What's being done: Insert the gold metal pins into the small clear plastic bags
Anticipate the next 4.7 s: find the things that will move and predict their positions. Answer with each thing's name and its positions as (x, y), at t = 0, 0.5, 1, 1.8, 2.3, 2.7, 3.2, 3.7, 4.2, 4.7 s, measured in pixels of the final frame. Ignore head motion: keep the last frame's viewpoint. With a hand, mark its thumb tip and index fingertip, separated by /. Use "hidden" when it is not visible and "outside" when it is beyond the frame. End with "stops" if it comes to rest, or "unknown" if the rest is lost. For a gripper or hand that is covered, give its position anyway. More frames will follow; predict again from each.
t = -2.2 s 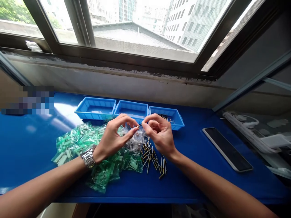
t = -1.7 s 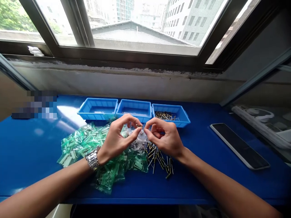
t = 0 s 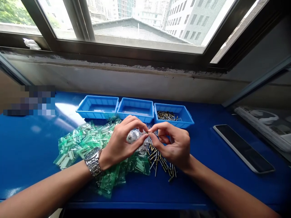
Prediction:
gold and silver metal pin: (149, 133) (145, 130) (148, 130) (146, 130) (150, 132) (163, 114) hidden hidden hidden hidden
gold and silver metal pin: (171, 155) (171, 155) (171, 155) (171, 155) (171, 155) (171, 155) (171, 155) (171, 155) (165, 148) (150, 134)
left hand: (149, 134)/(148, 133) (146, 131)/(146, 129) (147, 132)/(147, 130) (146, 131)/(146, 129) (149, 134)/(148, 133) (142, 126)/(143, 123) (139, 125)/(141, 136) (139, 128)/(145, 134) (142, 129)/(146, 136) (151, 137)/(151, 132)
right hand: (149, 134)/(151, 133) (146, 134)/(147, 133) (151, 133)/(151, 131) (147, 134)/(149, 133) (151, 133)/(152, 133) (166, 117)/(166, 119) (176, 155)/(185, 156) (178, 154)/(181, 159) (172, 150)/(175, 154) (154, 136)/(154, 136)

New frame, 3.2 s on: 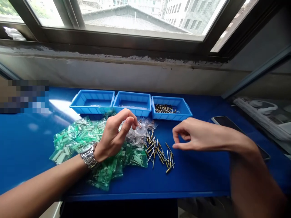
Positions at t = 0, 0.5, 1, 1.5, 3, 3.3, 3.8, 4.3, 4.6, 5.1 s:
gold and silver metal pin: (169, 147) (169, 147) (163, 140) (146, 126) (142, 125) (143, 125) (146, 128) (143, 125) stops
left hand: (134, 118)/(137, 129) (134, 120)/(141, 127) (137, 121)/(142, 129) (148, 130)/(148, 125) (144, 128)/(144, 125) (144, 126)/(144, 124) (146, 131)/(146, 129) (145, 129)/(145, 126) (143, 125)/(143, 123) (144, 126)/(144, 125)
right hand: (173, 146)/(182, 147) (176, 146)/(178, 150) (170, 142)/(173, 146) (151, 128)/(151, 129) (144, 130)/(143, 128) (145, 128)/(146, 127) (148, 129)/(148, 128) (143, 129)/(143, 129) (149, 126)/(149, 126) (149, 127)/(150, 126)

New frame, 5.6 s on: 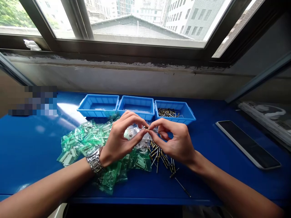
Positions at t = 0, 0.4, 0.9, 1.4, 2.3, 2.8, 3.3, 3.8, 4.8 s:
gold and silver metal pin: (148, 129) (151, 131) (151, 124) hidden hidden hidden hidden hidden hidden
gold and silver metal pin: (183, 188) (183, 188) (183, 188) (183, 188) (158, 144) (147, 124) (148, 124) (146, 126) (148, 127)
left hand: (148, 130)/(148, 127) (151, 134)/(151, 131) (147, 127)/(147, 122) (144, 124)/(140, 132) (143, 124)/(146, 132) (149, 128)/(146, 123) (146, 126)/(146, 127) stops
right hand: (149, 132)/(150, 131) (152, 133)/(153, 132) (153, 128)/(153, 128) (180, 154)/(187, 157) (176, 148)/(179, 150) (151, 120)/(152, 123) (150, 126)/(150, 124) (145, 132)/(146, 130) (150, 130)/(151, 130)

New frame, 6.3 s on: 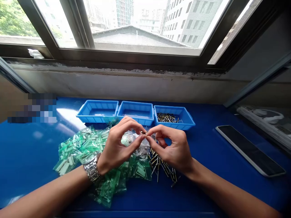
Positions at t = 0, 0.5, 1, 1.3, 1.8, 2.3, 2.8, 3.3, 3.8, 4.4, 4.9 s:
gold and silver metal pin: (145, 134) (149, 137) (145, 135) (146, 133) (147, 135) (145, 135) (148, 138) (149, 128) hidden hidden hidden
gold and silver metal pin: hidden hidden hidden hidden hidden hidden hidden hidden hidden (158, 151) (151, 132)
left hand: (145, 135)/(146, 132) (150, 139)/(149, 139) (146, 137)/(147, 133) (145, 134)/(145, 131) (147, 137)/(147, 135) (146, 137)/(147, 134) (149, 140)/(149, 139) (145, 132)/(147, 127) (141, 131)/(146, 129) (142, 133)/(147, 131) (148, 136)/(148, 130)
right hand: (147, 138)/(147, 138) (151, 139)/(152, 138) (146, 138)/(146, 139) (150, 136)/(150, 137) (151, 137)/(152, 137) (146, 139)/(145, 138) (150, 138)/(150, 138) (153, 132)/(153, 133) (166, 131)/(167, 132) (161, 149)/(162, 151) (157, 132)/(159, 133)

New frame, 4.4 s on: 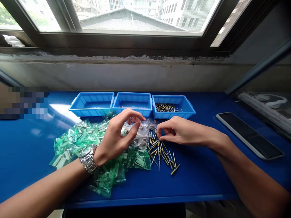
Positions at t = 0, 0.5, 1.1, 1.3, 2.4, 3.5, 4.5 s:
gold and silver metal pin: (157, 141) (149, 122) (146, 122) (145, 123) (145, 124) (147, 124) (148, 129)
left hand: (140, 123)/(145, 121) (146, 126)/(146, 120) (145, 123)/(144, 121) (145, 125)/(144, 123) (144, 125)/(144, 124) (146, 127)/(144, 126) (149, 130)/(149, 129)
right hand: (160, 139)/(162, 141) (156, 121)/(157, 122) (150, 123)/(150, 124) (149, 126)/(149, 125) (149, 127)/(150, 126) (150, 127)/(151, 126) (150, 128)/(151, 128)

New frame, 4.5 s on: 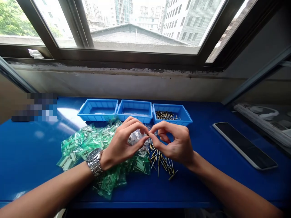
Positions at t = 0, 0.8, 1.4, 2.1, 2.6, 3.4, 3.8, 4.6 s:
gold and silver metal pin: (149, 135) (147, 130) (146, 131) (164, 116) hidden hidden hidden hidden
left hand: (149, 136)/(149, 135) (147, 132)/(146, 131) (147, 132)/(147, 130) (143, 128)/(145, 125) (144, 129)/(143, 133) (147, 134)/(147, 126) (147, 134)/(148, 132) (148, 137)/(148, 136)
right hand: (150, 135)/(151, 135) (150, 133)/(150, 133) (148, 135)/(148, 135) (166, 116)/(171, 120) (161, 147)/(161, 145) (154, 135)/(154, 135) (150, 135)/(151, 134) (148, 138)/(149, 137)

